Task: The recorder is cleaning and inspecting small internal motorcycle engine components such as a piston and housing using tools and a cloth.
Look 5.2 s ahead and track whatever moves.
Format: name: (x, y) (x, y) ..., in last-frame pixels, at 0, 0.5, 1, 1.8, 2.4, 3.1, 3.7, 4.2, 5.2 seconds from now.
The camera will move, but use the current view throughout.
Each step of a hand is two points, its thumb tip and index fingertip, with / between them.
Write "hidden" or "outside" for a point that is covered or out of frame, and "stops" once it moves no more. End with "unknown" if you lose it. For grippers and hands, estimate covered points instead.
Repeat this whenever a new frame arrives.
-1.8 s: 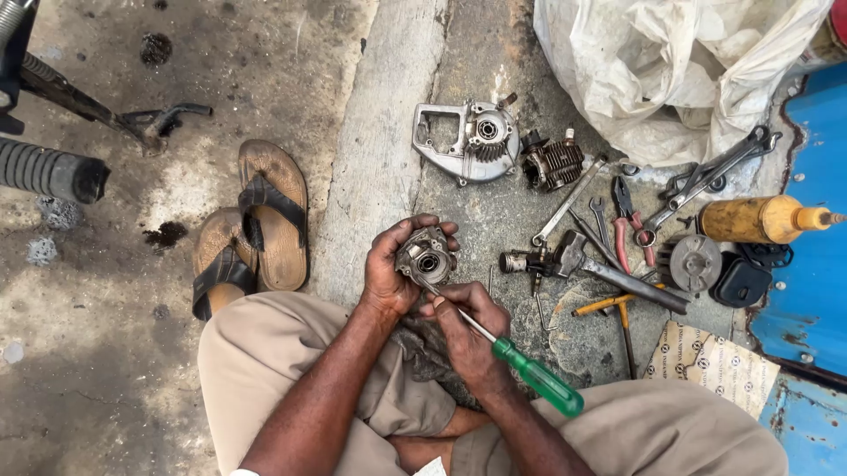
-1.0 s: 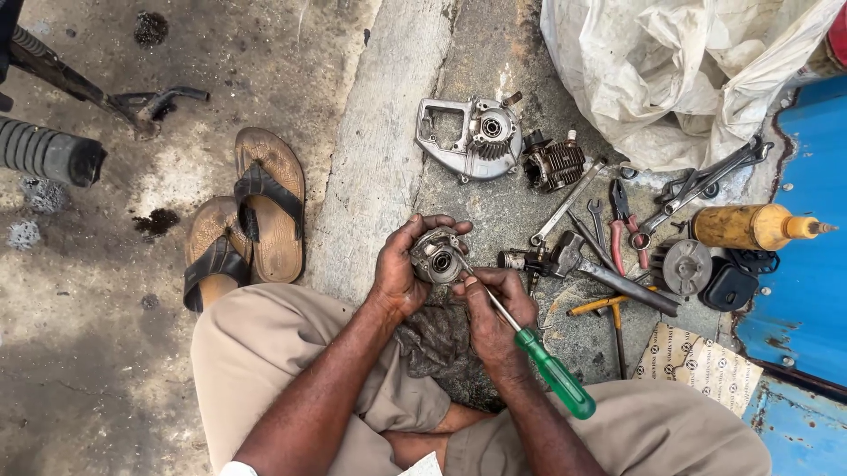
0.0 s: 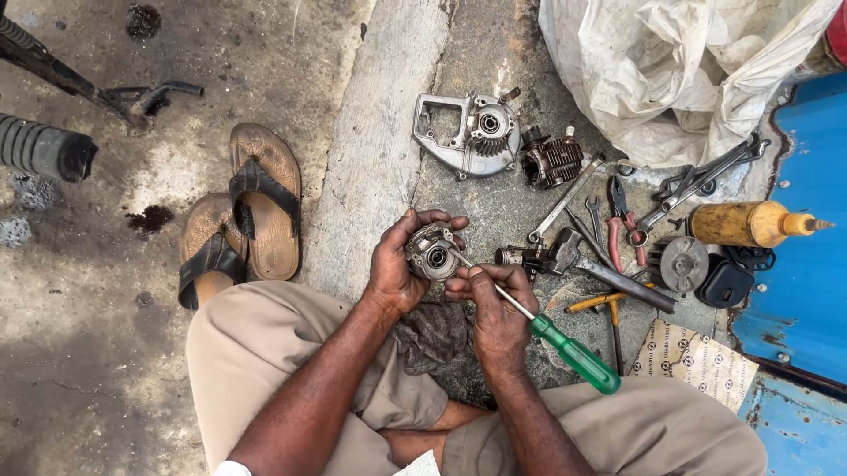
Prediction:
green-handled screwdriver: (539, 324) (543, 327) (542, 328) (540, 326) (542, 330) (543, 334) (545, 338) (578, 390) outside
small metal engine housing with bearing: (434, 253) (437, 252) (437, 254) (437, 251) (436, 253) (438, 254) (440, 259) (436, 326) (453, 430)
left hand: (407, 209)/(443, 217) (409, 207)/(445, 217) (408, 207)/(446, 215) (407, 207)/(447, 217) (406, 207)/(448, 217) (407, 206)/(448, 216) (406, 209)/(452, 221) (398, 276)/(447, 279) (416, 368)/(477, 380)
right hand: (480, 271)/(479, 271) (482, 272)/(481, 272) (481, 272)/(481, 272) (479, 274)/(480, 273) (480, 276)/(481, 276) (481, 277)/(482, 276) (482, 281)/(482, 279) (498, 337)/(495, 335) (508, 452)/(510, 444)

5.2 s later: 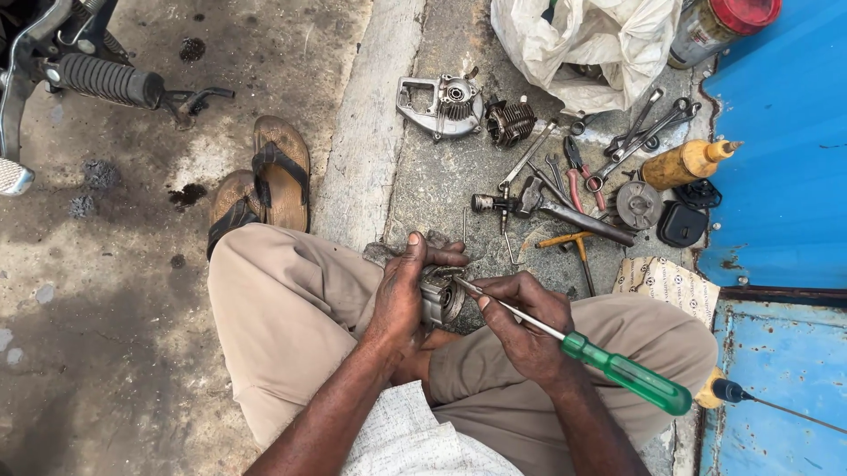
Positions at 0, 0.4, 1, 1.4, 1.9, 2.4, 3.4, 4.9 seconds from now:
green-handled screwdriver: (573, 345) (587, 359) (572, 358) (586, 358) (596, 361) (587, 369) (608, 383) (542, 409)
small metal engine housing with bearing: (441, 297) (446, 301) (455, 303) (455, 306) (458, 309) (463, 315) stops
left hand: (410, 236)/(461, 264) (415, 233)/(467, 267) (420, 239)/(469, 269) (421, 239)/(473, 274) (425, 237)/(481, 280) (438, 242)/(489, 284) (437, 251)/(481, 290) (442, 264)/(481, 284)
right hand: (484, 304)/(486, 298) (494, 309)/(496, 304) (489, 310)/(493, 304) (494, 314)/(497, 306) (500, 317)/(505, 313) (495, 319)/(502, 316) (511, 322)/(515, 319) (491, 318)/(499, 317)

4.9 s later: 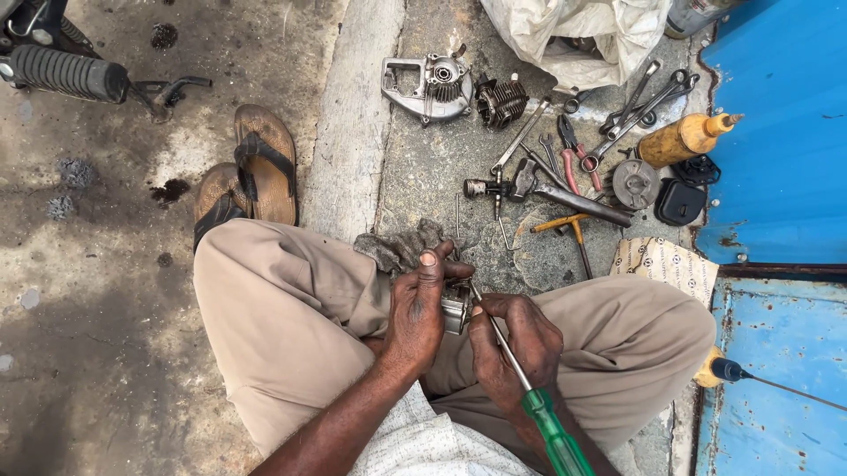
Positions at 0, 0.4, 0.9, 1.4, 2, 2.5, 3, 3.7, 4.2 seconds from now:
green-handled screwdriver: (535, 401) (532, 399) (550, 380) (534, 396) (570, 390) (554, 389) (576, 370) (597, 344) (600, 348)
left hand: (427, 256)/(470, 272) (431, 256)/(472, 274) (420, 258)/(467, 270) (439, 260)/(464, 267) (412, 250)/(457, 265) (419, 255)/(461, 271) (416, 253)/(462, 277) (418, 249)/(467, 288) (422, 245)/(468, 290)

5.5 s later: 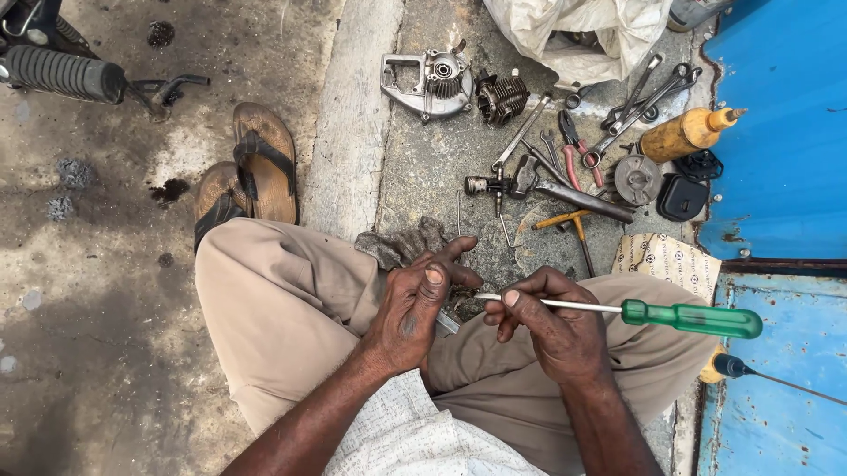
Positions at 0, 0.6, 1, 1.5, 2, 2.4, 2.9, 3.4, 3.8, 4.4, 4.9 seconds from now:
green-handled screwdriver: (626, 311) (617, 330) (608, 321) (626, 370) (583, 393) (574, 380) (589, 364) (596, 379) (591, 358) (595, 367) (602, 382)
small metal engine housing with bearing: (458, 308) (458, 311) (454, 311) (444, 307) (448, 309) (444, 317) (447, 319) (449, 322) (449, 326) stops
left hand: (438, 271)/(473, 285) (437, 271)/(470, 286) (428, 265)/(473, 288) (420, 261)/(464, 273) (410, 254)/(465, 276) (408, 255)/(462, 285) (411, 256)/(463, 292) (411, 257)/(466, 294) (416, 260)/(467, 299) (420, 263)/(469, 303) (421, 265)/(471, 302)
right hand: (516, 296)/(513, 300) (500, 300)/(500, 302) (496, 300)/(496, 300) (516, 306)/(517, 305) (487, 315)/(495, 310) (476, 314)/(485, 309) (477, 318)/(486, 311) (486, 317)/(496, 313) (480, 320)/(487, 317) (484, 320)/(491, 318) (488, 323)/(496, 321)

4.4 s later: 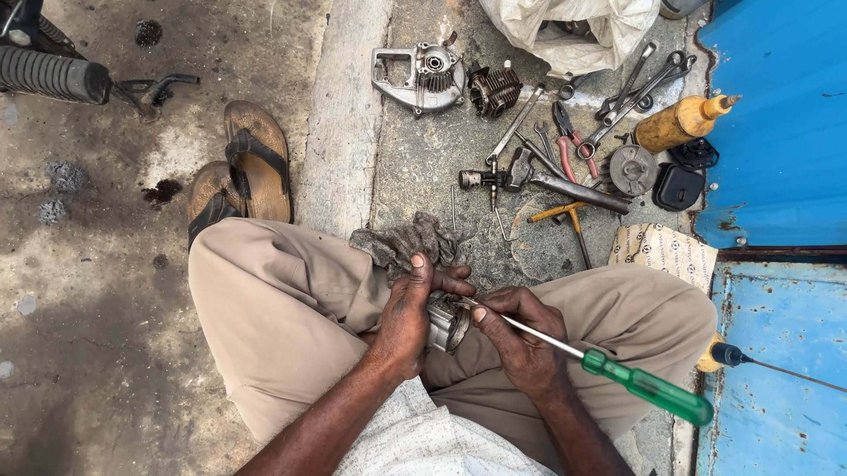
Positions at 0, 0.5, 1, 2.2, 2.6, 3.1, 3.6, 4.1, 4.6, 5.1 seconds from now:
green-handled screwdriver: (590, 360) (598, 374) (603, 380) (596, 372) (589, 370) (609, 373) (602, 375) (602, 381) (592, 378) (610, 379)
right hand: (480, 315)/(487, 313) (484, 318)/(492, 316) (490, 320)/(497, 319) (485, 317)/(490, 320) (480, 316)/(486, 317) (497, 321)/(502, 323) (489, 318)/(494, 322) (486, 321)/(495, 322) (482, 320)/(490, 323) (496, 320)/(504, 322)

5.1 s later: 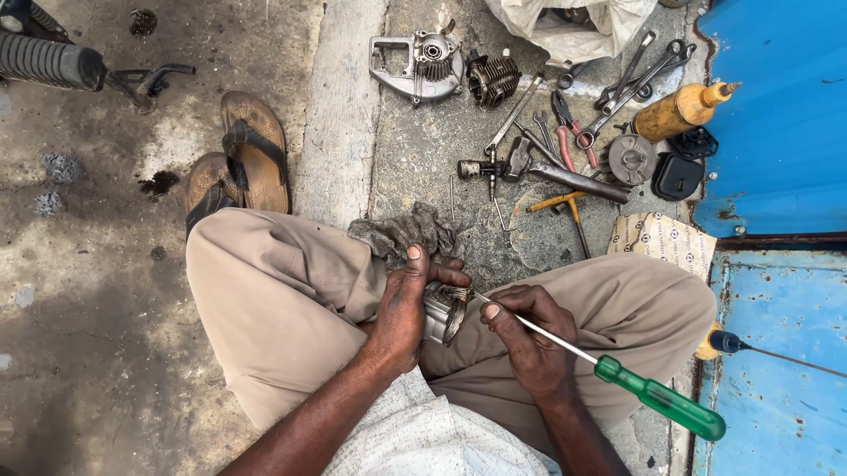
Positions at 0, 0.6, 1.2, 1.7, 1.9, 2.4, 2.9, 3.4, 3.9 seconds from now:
green-handled screwdriver: (605, 368) (560, 396) (589, 386) (565, 374) (597, 369) (594, 339) (516, 227) (428, 149) (420, 157)
small metal engine housing with bearing: (443, 315) (450, 315) (444, 313) (440, 314) (444, 311) (437, 305) (396, 246) (403, 242) (399, 239)
left hand: (410, 251)/(463, 287) (427, 257)/(466, 285) (413, 257)/(459, 283) (405, 256)/(462, 285) (401, 253)/(462, 283) (385, 248)/(447, 272) (357, 202)/(398, 214) (370, 208)/(403, 215) (367, 207)/(398, 214)
right hand: (492, 310)/(500, 312) (477, 308)/(487, 309) (485, 313)/(494, 309) (463, 310)/(469, 309) (481, 307)/(487, 306) (485, 299)/(488, 297) (454, 217)/(454, 211) (379, 152)/(377, 151) (374, 162)/(374, 154)

